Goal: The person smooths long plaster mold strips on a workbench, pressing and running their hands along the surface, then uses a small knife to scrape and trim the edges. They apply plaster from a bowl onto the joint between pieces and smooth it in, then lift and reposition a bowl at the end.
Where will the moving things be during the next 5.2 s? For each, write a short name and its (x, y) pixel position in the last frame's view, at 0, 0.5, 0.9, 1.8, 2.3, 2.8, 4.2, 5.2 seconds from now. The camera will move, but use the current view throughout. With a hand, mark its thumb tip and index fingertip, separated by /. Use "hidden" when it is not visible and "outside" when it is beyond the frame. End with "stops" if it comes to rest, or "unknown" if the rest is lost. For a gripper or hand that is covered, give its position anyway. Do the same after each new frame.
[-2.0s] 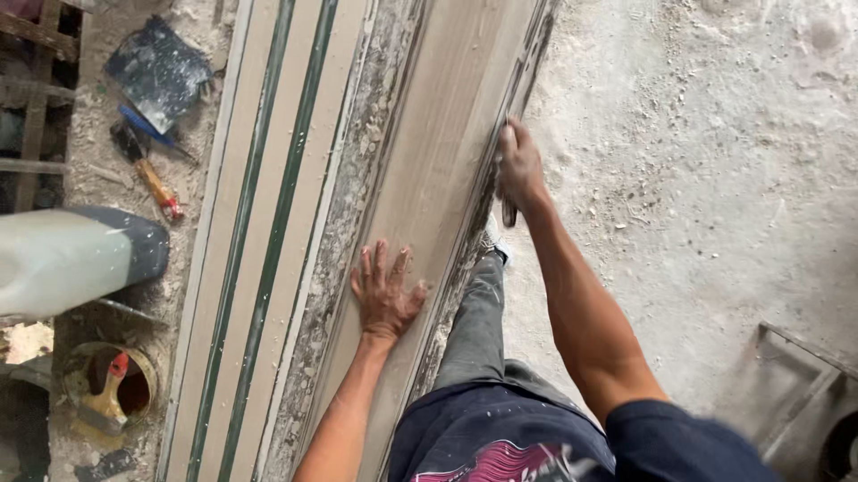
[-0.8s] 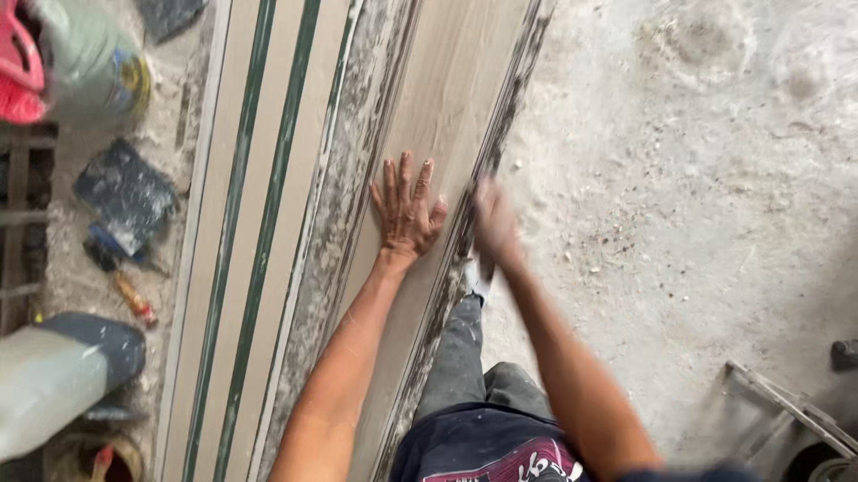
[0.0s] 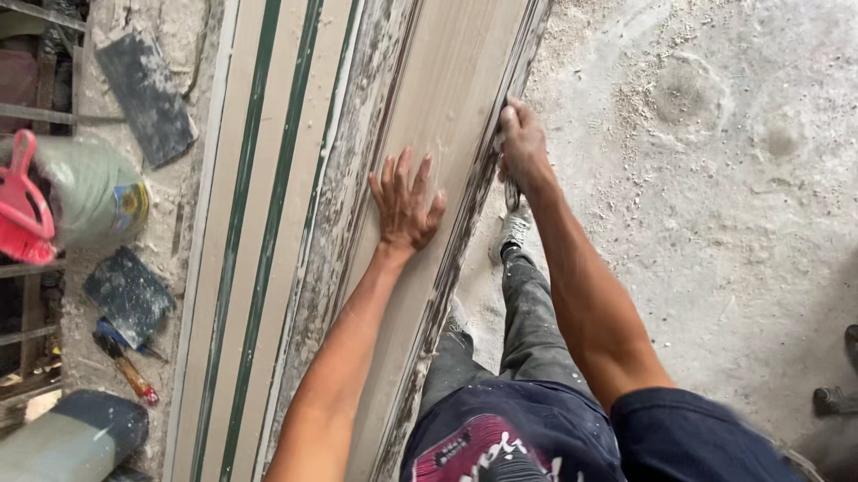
small scraping knife: (511, 182) (525, 166) (568, 18) outside outside outside outside outside
left hand: (443, 194)/(428, 154) (475, 86)/(461, 45) (474, 81)/(454, 44) (507, 20)/outside (492, 35)/outside outside outside outside
right hand: (499, 140)/(493, 149) (517, 72)/(516, 73) outside outside outside outside outside outside

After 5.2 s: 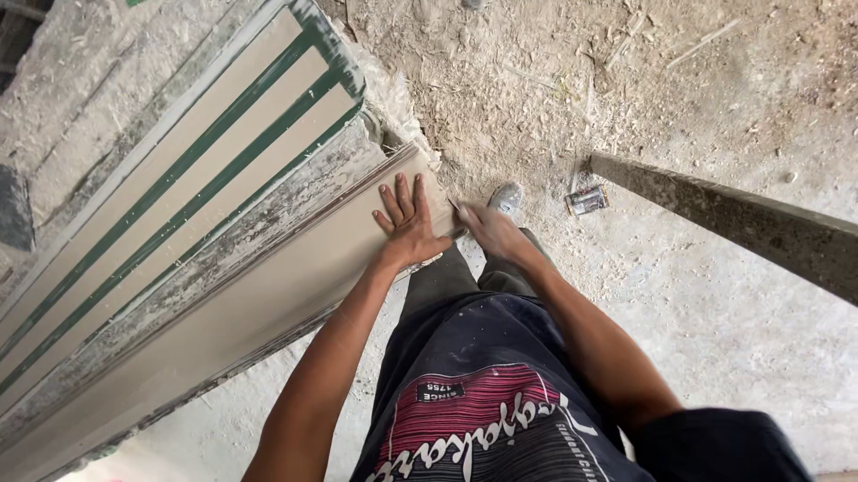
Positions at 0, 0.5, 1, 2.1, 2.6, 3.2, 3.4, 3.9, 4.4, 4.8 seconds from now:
small scraping knife: (461, 213) (440, 169) (461, 141) (488, 72) (326, 122) (323, 106) (191, 203) (195, 189) (158, 228) (86, 287)
left hand: (449, 244)/(412, 178) (451, 237)/(415, 173) (431, 214)/(395, 169) (326, 214)/(291, 203) (285, 255)/(243, 290) (291, 247)/(236, 276) (290, 242)/(241, 268) (192, 288)/(158, 331) (211, 287)/(178, 311) (212, 290)/(191, 299)
right hand: (464, 210)/(462, 204) (439, 167)/(444, 168) (448, 121)/(453, 114) (489, 79)/(477, 69) (322, 155)/(300, 181) (317, 127)/(300, 149) (198, 231)/(191, 234) (200, 222)/(195, 219) (158, 252)/(162, 255) (94, 309)/(96, 303)

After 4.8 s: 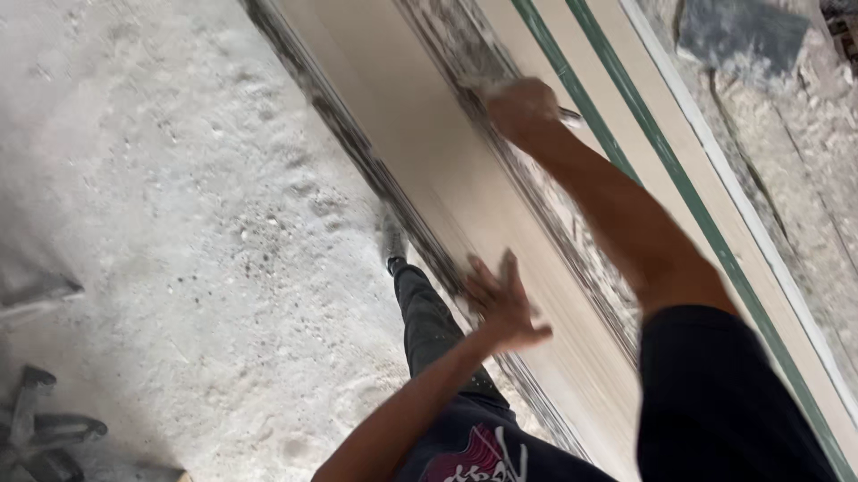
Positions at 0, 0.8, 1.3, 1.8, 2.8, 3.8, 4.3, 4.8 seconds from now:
small scraping knife: (530, 106) outside (476, 36) outside outside outside outside outside
left hand: (551, 330)/(508, 258) (371, 54)/outside outside outside outside outside outside outside
right hand: (495, 105)/(492, 93) outside (437, 26)/(435, 19) outside outside outside outside outside

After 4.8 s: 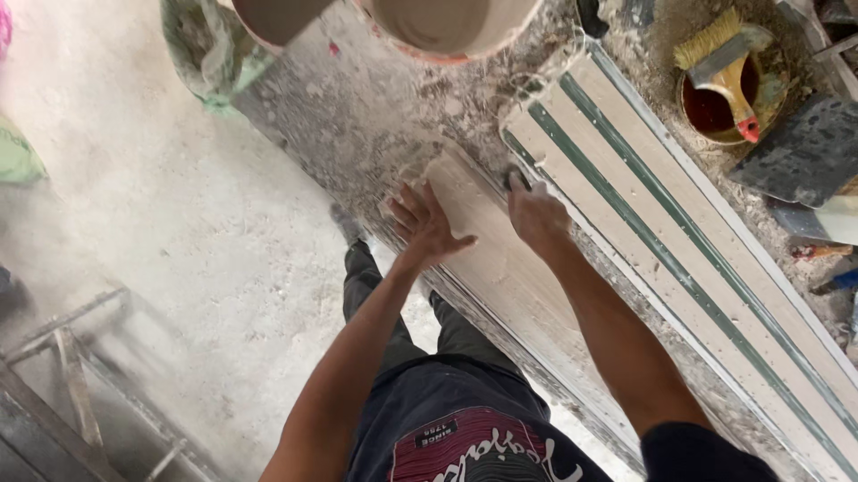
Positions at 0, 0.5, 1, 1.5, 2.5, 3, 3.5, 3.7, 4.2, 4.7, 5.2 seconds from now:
small scraping knife: (519, 186) (495, 163) (490, 127) (494, 121) (418, 264) (410, 248) (383, 220) (427, 263) (428, 258) (380, 267) (377, 261)
left hand: (479, 238)/(423, 180) (446, 289)/(440, 214) (430, 268)/(423, 208) (430, 252)/(420, 195) (373, 208)/(377, 194) (369, 196)/(373, 199) (374, 212)/(379, 193) (367, 207)/(372, 187) (393, 210)/(410, 206) (393, 237)/(412, 234) (402, 238)/(407, 238)
right hand: (503, 188)/(508, 165) (483, 165)/(495, 147) (483, 136)/(488, 139) (473, 125)/(485, 119) (420, 272)/(428, 256) (392, 244)/(400, 234) (399, 240)/(404, 242) (413, 263)/(420, 259) (421, 254)/(422, 250) (376, 263)/(376, 269) (372, 258)/(367, 269)

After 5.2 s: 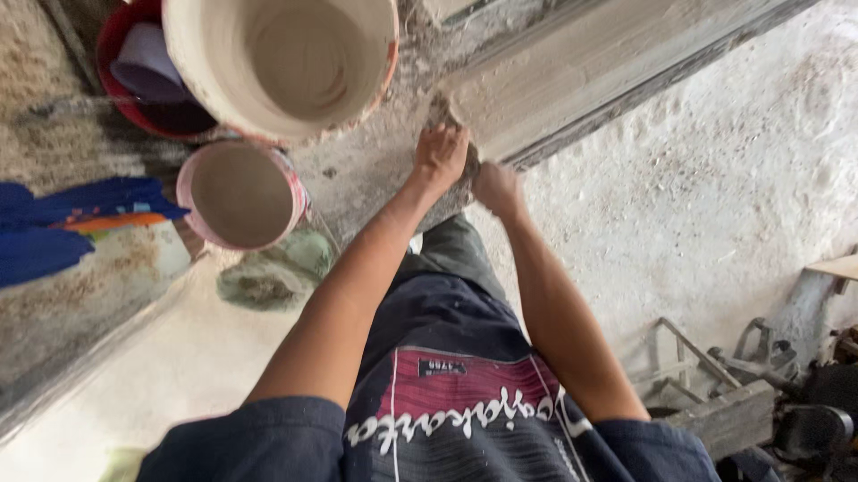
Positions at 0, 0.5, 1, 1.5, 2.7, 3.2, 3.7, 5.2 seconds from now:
small scraping knife: (476, 171) (478, 166) (483, 168) (475, 161) (472, 159) (482, 164) (487, 166) (490, 182)
left hand: (462, 141)/(463, 137) (460, 142)/(460, 137) (456, 145)/(457, 143) (464, 150)/(456, 149) (453, 149)/(454, 147) (455, 152)/(454, 147) (458, 171)/(466, 165) (462, 140)/(458, 143)
right hand: (471, 175)/(479, 184) (469, 161)/(476, 168) (482, 160)/(485, 165) (477, 166)/(481, 175) (471, 151)/(480, 154) (476, 161)/(486, 166) (486, 158)/(486, 168) (464, 138)/(479, 144)

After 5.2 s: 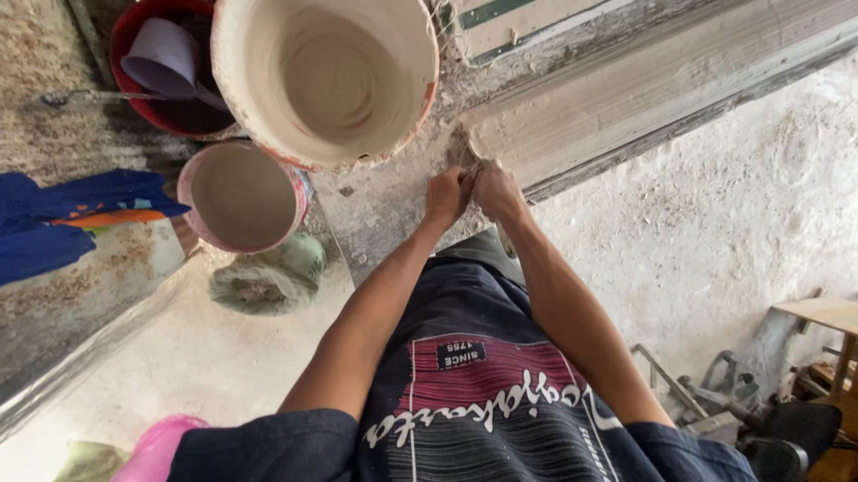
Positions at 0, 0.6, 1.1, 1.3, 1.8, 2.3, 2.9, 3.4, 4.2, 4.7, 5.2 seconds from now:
small scraping knife: (496, 217) (500, 213) (501, 221) (498, 220) (490, 165) (513, 209) (518, 206) (497, 197) (490, 200) (488, 196) (554, 161)
left hand: (471, 173)/(467, 174) (477, 166)/(478, 166) (479, 168)/(477, 166) (476, 171)/(477, 169) (474, 166)/(477, 172) (494, 183)/(492, 194) (495, 182)/(490, 185) (474, 174)/(477, 160) (474, 128)/(473, 129) (468, 135)/(460, 134) (474, 165)/(456, 146)
right hand: (475, 173)/(489, 178) (473, 163)/(492, 167) (486, 165)/(494, 171) (480, 163)/(491, 169) (490, 158)/(488, 171) (486, 158)/(496, 165) (481, 158)/(490, 163) (474, 153)/(491, 149) (466, 140)/(484, 137) (455, 127)/(472, 139) (541, 116)/(532, 135)

